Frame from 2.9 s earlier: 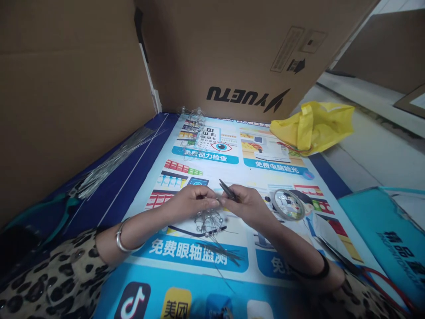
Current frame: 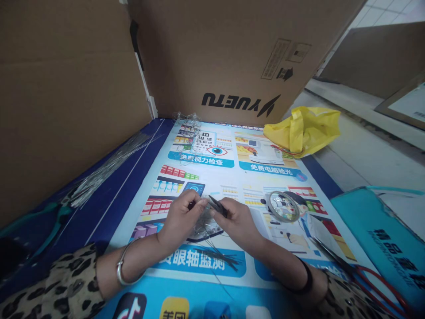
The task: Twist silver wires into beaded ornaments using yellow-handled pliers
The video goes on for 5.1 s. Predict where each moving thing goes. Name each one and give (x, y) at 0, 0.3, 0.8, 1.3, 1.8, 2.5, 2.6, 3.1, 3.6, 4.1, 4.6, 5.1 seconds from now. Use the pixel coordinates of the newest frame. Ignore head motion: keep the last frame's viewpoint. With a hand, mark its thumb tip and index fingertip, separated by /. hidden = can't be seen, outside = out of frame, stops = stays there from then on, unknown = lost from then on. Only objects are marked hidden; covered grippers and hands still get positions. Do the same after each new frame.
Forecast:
yellow-handled pliers: (220, 208) (220, 208) (220, 206) (221, 198) (216, 197) (216, 198) (215, 200) (217, 197) (220, 195) (219, 196) (242, 186) (236, 189)
left hand: (205, 200)/(199, 210) (209, 203)/(205, 212) (209, 203)/(206, 204) (209, 205)/(206, 207) (208, 205)/(204, 206) (208, 206)/(205, 208) (207, 206)/(205, 208) (207, 206)/(205, 208) (214, 208)/(206, 208) (211, 211)/(209, 215) (209, 205)/(207, 207) (211, 205)/(209, 207)
right hand: (213, 210)/(221, 218) (214, 211)/(219, 217) (213, 211)/(219, 216) (212, 205)/(209, 202) (211, 207)/(214, 208) (212, 208)/(217, 210) (213, 209)/(219, 212) (212, 209)/(216, 210) (215, 205)/(215, 206) (212, 205)/(215, 207) (232, 188)/(226, 188) (233, 194)/(233, 195)

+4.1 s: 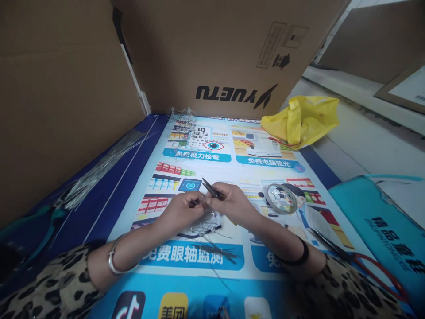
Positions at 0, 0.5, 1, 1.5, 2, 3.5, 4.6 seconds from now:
yellow-handled pliers: (214, 191) (239, 180) (233, 184) (223, 202) (221, 203) (226, 201) (221, 206)
left hand: (207, 206)/(206, 210) (205, 201)/(203, 203) (206, 201)/(205, 203) (203, 201)/(205, 201) (202, 202)/(204, 202) (203, 201)/(205, 202) (203, 203)/(205, 207)
right hand: (208, 201)/(211, 202) (228, 183)/(222, 183) (229, 188)/(230, 190) (221, 208)/(229, 205) (219, 211)/(228, 204) (224, 206)/(233, 203) (220, 213)/(232, 210)

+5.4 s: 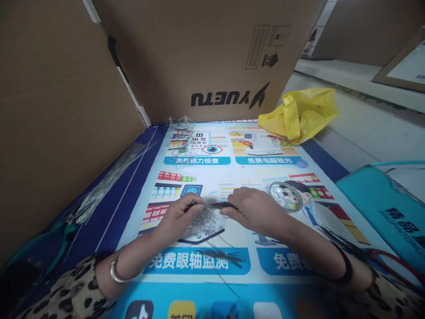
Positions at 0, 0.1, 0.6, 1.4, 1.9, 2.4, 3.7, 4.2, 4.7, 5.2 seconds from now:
yellow-handled pliers: (224, 205) (223, 207) (224, 203) (212, 253) (225, 221) (224, 217) (231, 206) (226, 195) (223, 184) (227, 176)
beaded silver wire ornament: (204, 222) (204, 222) (203, 218) (194, 202) (194, 202) (187, 195) (179, 196) hidden hidden hidden
small bunch of looped silver wires: hidden hidden hidden hidden hidden hidden (210, 213) (209, 208) (212, 197) (210, 192)
left hand: (201, 205)/(204, 207) (202, 206)/(205, 208) (199, 202)/(202, 203) (191, 190)/(190, 190) (190, 188)/(189, 185) (185, 183)/(187, 191) (174, 186)/(174, 192) (199, 209)/(204, 210) (202, 198)/(202, 201) (205, 191)/(208, 193)
right hand: (222, 209)/(233, 208) (221, 211)/(232, 209) (221, 208)/(232, 207) (227, 254)/(224, 251) (233, 224)/(231, 226) (231, 218)/(228, 220) (225, 214)/(224, 216) (217, 216)/(215, 212) (219, 206)/(218, 202) (214, 192)/(216, 190)

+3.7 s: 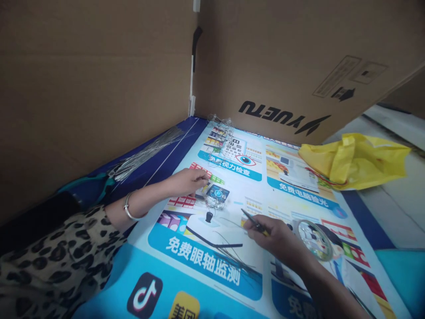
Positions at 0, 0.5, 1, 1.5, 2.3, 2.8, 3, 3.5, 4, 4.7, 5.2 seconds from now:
yellow-handled pliers: (258, 225) (264, 214) (263, 202) (273, 196) (268, 198) (261, 197) (259, 199) (261, 205) (259, 208) (265, 220) (258, 231)
beaded silver wire ornament: (214, 195) hidden hidden hidden hidden (237, 204) stops
small bunch of looped silver wires: (232, 222) (242, 219) (246, 210) (248, 204) (245, 203) (251, 207) (250, 211) (252, 213) (254, 215) (254, 225) (256, 221)
left hand: (207, 182)/(204, 187) (234, 216)/(236, 219) (236, 206)/(234, 209) (242, 201)/(243, 204) (246, 197)/(242, 199) (243, 245)/(243, 249) (234, 250)/(240, 254) (236, 254)/(244, 264) (242, 253)/(234, 260) (244, 223)/(244, 232) (240, 240)/(235, 249)
right hand: (250, 230)/(246, 231) (250, 231)/(246, 226) (254, 222)/(251, 217) (256, 207)/(255, 205) (251, 205)/(251, 206) (258, 208)/(257, 210) (257, 207)/(255, 210) (259, 217)/(255, 219) (258, 221)/(256, 224) (261, 238)/(258, 237) (261, 247)/(261, 250)

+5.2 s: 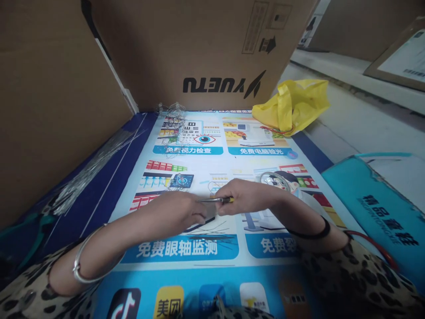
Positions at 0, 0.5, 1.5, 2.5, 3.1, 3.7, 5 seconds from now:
yellow-handled pliers: (218, 200) (214, 191) (219, 175) (222, 172) (218, 180) (217, 199) (220, 202)
small bunch of looped silver wires: (214, 192) (208, 195) (207, 186) (215, 187) (211, 190) stops
left hand: (202, 215)/(202, 225) (196, 201)/(201, 205) (199, 186)/(201, 190) (201, 213)/(205, 215) (205, 232)/(215, 230) (202, 227)/(203, 235) (201, 222)/(196, 228)
right hand: (222, 213)/(224, 216) (217, 206)/(216, 208) (212, 197)/(211, 191) (224, 184)/(221, 184) (220, 191)/(220, 194) (220, 217)/(221, 216) (224, 226)/(221, 222)

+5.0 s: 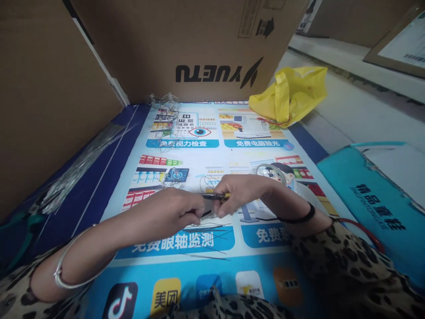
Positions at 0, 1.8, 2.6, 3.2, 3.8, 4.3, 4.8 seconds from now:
yellow-handled pliers: (216, 196) (223, 186) (215, 180) (212, 174) (217, 164) (220, 161) (225, 154)
small bunch of looped silver wires: (208, 186) (208, 183) (206, 186) (202, 184) (199, 184) (200, 182) (209, 170)
left hand: (196, 216)/(191, 222) (194, 237)/(193, 243) (198, 197)/(201, 195) (188, 191)/(196, 193) (195, 182)/(194, 187) (194, 179)/(193, 184) (191, 177)/(193, 176)
right hand: (219, 219)/(217, 215) (235, 199)/(232, 201) (218, 203)/(216, 201) (210, 197)/(207, 193) (202, 186)/(206, 183) (202, 183)/(205, 180) (215, 171)/(217, 170)

